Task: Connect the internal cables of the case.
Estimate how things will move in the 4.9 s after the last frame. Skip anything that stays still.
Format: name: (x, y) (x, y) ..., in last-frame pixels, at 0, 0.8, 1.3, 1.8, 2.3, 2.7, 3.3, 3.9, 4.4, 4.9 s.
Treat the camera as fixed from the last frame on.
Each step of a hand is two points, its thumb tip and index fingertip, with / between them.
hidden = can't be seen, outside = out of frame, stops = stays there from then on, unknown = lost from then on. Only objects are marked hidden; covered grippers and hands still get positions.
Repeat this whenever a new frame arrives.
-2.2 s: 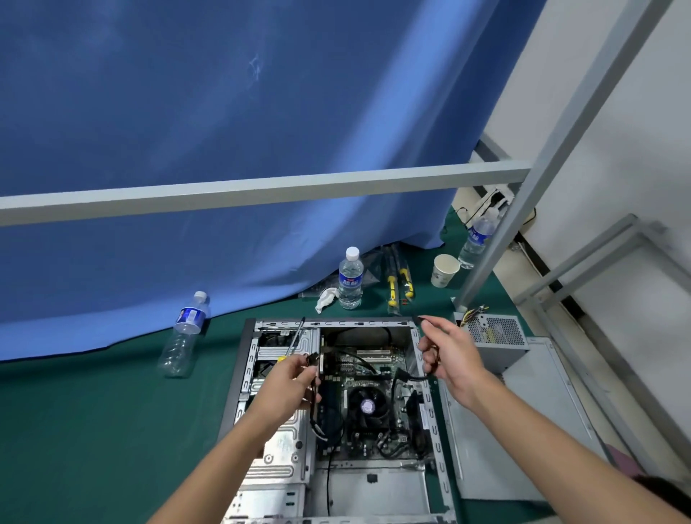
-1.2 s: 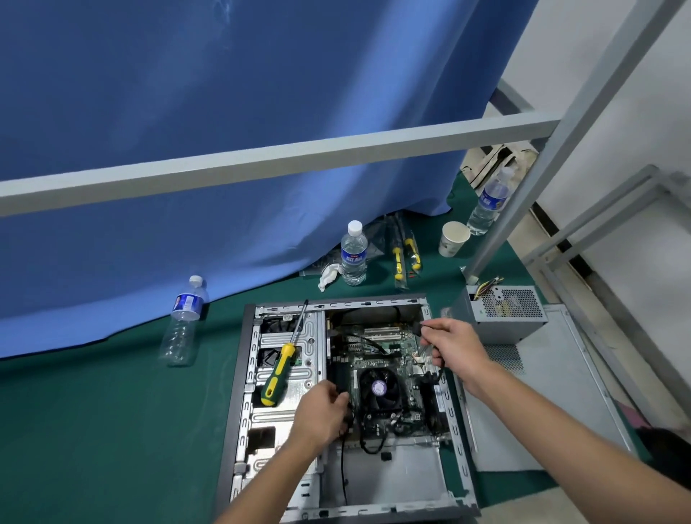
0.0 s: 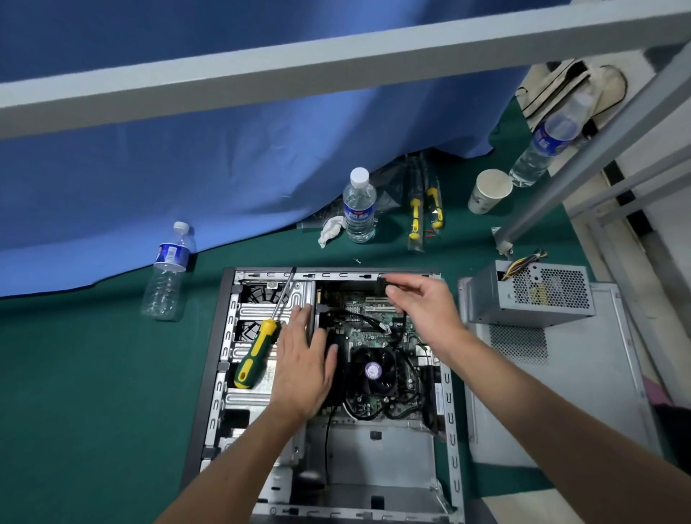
black drive cable with flat plug: (403, 321) (369, 302) (347, 298) (343, 299) (340, 298) (339, 295) (338, 294) (337, 295) (342, 300) (350, 317)
left hand: (331, 342)/(322, 345) (327, 345)/(319, 346) (326, 346)/(320, 346) (327, 349)/(320, 346) (329, 350)/(321, 347) (328, 350)/(321, 347) (329, 350)/(321, 349) (329, 351)/(322, 350) (330, 350)/(321, 349) (333, 356)/(322, 357)
right hand: (388, 291)/(383, 275) (354, 297)/(351, 287) (332, 295)/(327, 288) (328, 297)/(325, 289) (326, 296)/(323, 289) (326, 294)/(322, 289) (323, 295)/(321, 290) (324, 297)/(326, 299) (339, 303)/(342, 302) (404, 349)/(393, 349)

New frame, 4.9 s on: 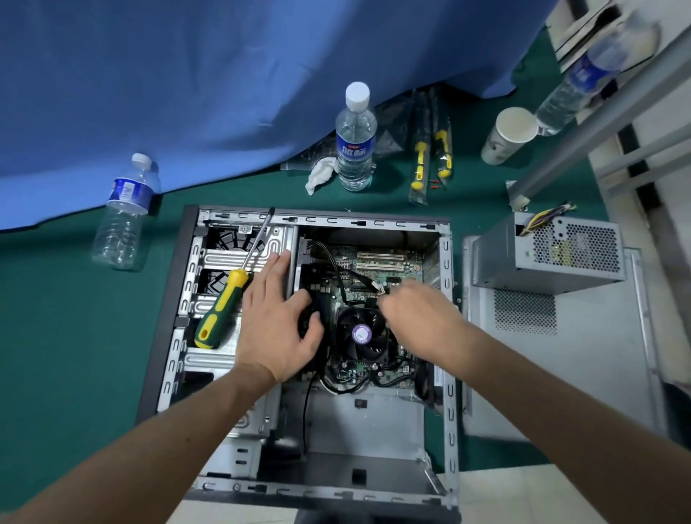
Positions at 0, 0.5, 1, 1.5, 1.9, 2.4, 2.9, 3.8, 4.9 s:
black cable bundle with white end: (331, 385) (331, 385) (333, 372) (331, 353) (297, 310) (295, 304) (291, 301) hidden (291, 297)
left hand: (315, 316)/(303, 317) (319, 323)/(307, 326) (302, 304)/(301, 290) (282, 340)/(283, 300) stops
right hand: (399, 311)/(387, 311) (376, 323)/(373, 319) (328, 408)/(318, 402) (339, 404)/(322, 359) (310, 366)/(296, 344) (289, 353)/(286, 328) (295, 354)/(289, 324) (321, 353)/(315, 361) (286, 341)/(277, 335)

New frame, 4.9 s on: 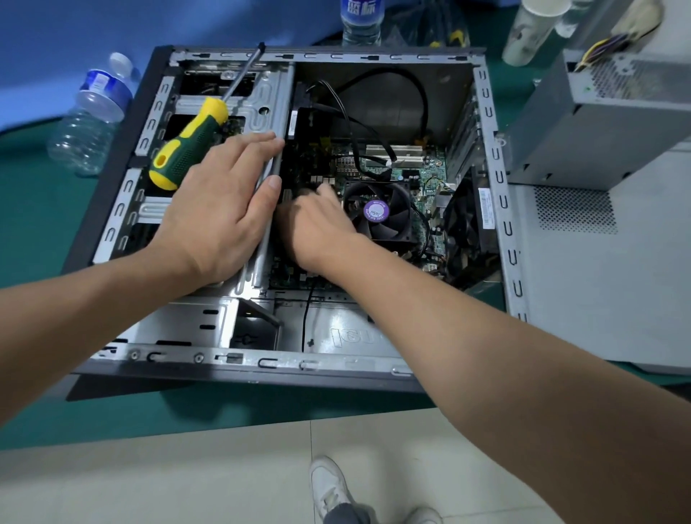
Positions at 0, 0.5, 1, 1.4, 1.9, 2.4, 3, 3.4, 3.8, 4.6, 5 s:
left hand: (274, 175)/(278, 141) (274, 176)/(278, 142) (272, 176)/(277, 143) (252, 173)/(272, 137) (253, 175)/(273, 137) (256, 174)/(274, 138) stops
right hand: (280, 222)/(269, 221) (314, 195)/(302, 192) (310, 209)/(294, 214) (315, 208)/(297, 213) (307, 202)/(295, 216) (295, 205)/(283, 209) (295, 204)/(283, 206) (291, 201)/(282, 204) (287, 204)/(277, 205) (291, 227)/(277, 217) (284, 232)/(270, 225)

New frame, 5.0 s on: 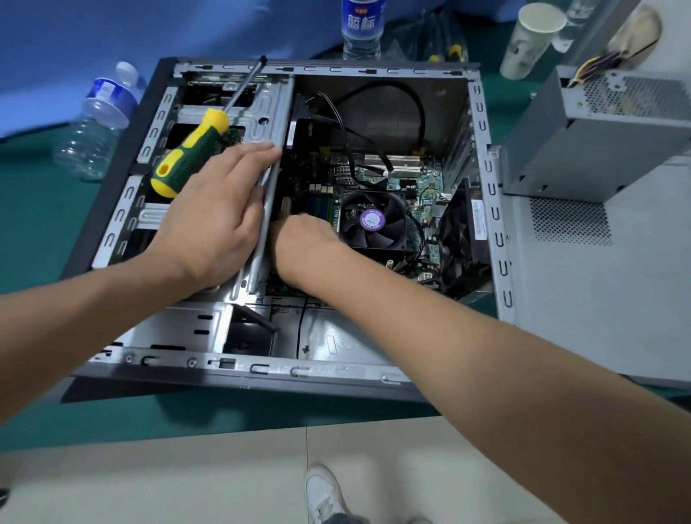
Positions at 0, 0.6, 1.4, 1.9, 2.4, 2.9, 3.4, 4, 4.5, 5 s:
black cable bundle with white end: hidden hidden hidden hidden (289, 221) (292, 216) (295, 214) (312, 217) (296, 214) (299, 222)
left hand: (256, 185)/(274, 148) (257, 186)/(275, 148) (255, 188)/(273, 151) (255, 194)/(272, 152) (255, 192)/(273, 152) (254, 195)/(274, 155) (254, 196)/(273, 156) stops
right hand: (281, 240)/(267, 232) (280, 238)/(275, 235) (278, 218)/(274, 234) (283, 229)/(277, 239) (310, 257)/(303, 261) (292, 265)/(286, 255) (290, 274)/(278, 252) (383, 157)/(385, 160) (302, 249)/(294, 247) (289, 262)/(276, 231)

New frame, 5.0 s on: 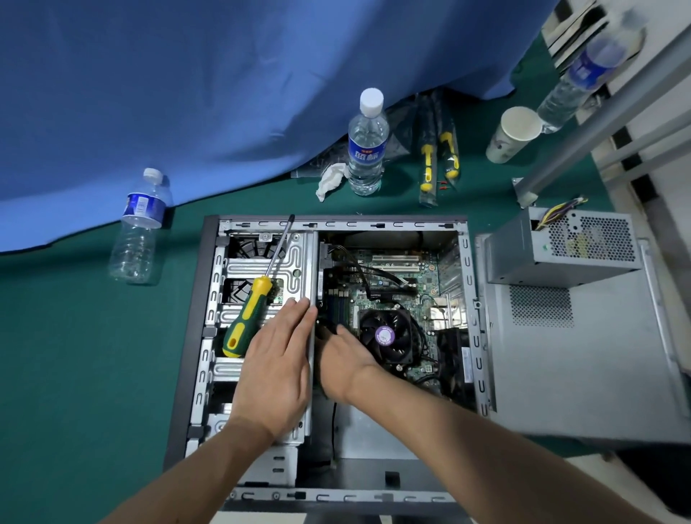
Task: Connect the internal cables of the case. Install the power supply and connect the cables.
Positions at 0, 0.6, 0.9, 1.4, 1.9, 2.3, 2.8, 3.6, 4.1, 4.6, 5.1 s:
gray power supply with wires: (564, 247) (564, 247) (564, 247) (564, 247) (552, 249) (546, 253) (556, 248) (643, 177) outside hidden hidden
black cable bundle with white end: (324, 327) (345, 366) (345, 366) (345, 366) (345, 366) hidden hidden hidden hidden hidden hidden
left hand: (299, 349)/(310, 306) (300, 351)/(309, 306) (301, 352)/(310, 307) (295, 351)/(311, 300) (476, 318)/(465, 231) (468, 304)/(470, 210) (475, 300)/(482, 206) (571, 340)/(464, 181) unknown
right hand: (320, 366)/(306, 334) (367, 290)/(380, 296) (376, 293)/(388, 313) (463, 329)/(459, 275) (563, 286)/(584, 197) (553, 278)/(540, 197) (574, 276)/(570, 195) unknown

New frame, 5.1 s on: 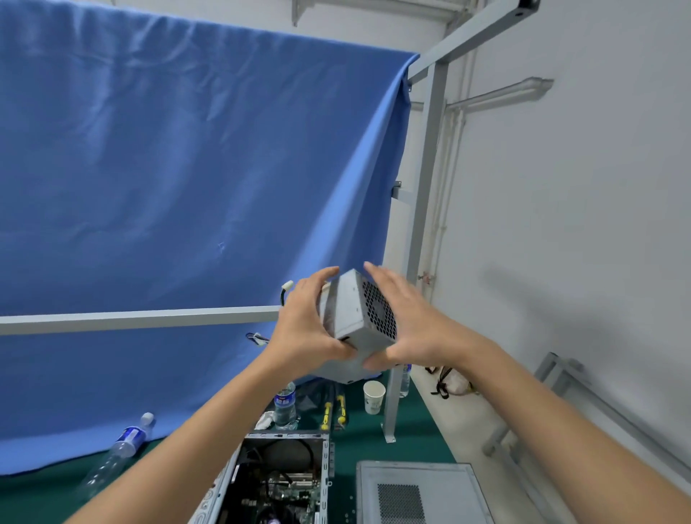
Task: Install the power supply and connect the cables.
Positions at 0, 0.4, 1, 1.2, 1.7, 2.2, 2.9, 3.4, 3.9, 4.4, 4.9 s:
gray power supply with wires: (354, 324) (341, 331) (325, 307) (323, 306) (274, 304) (261, 308) (303, 416) (281, 475) (235, 523) outside outside
left hand: (356, 351)/(343, 272) (313, 325)/(272, 267) (275, 272)/(283, 279) (245, 254)/(254, 264) (231, 248)/(229, 258) (237, 293)/(222, 286) (277, 402)/(280, 397) (240, 449)/(241, 450) (224, 492)/(213, 495) outside outside
right hand: (362, 369)/(363, 264) (360, 350)/(371, 284) (355, 313)/(350, 294) (348, 314)/(348, 298) (305, 309)/(314, 297) (285, 302)/(310, 280) (316, 451)/(309, 380) (283, 513)/(299, 425) outside/(263, 479) outside/(256, 514) outside

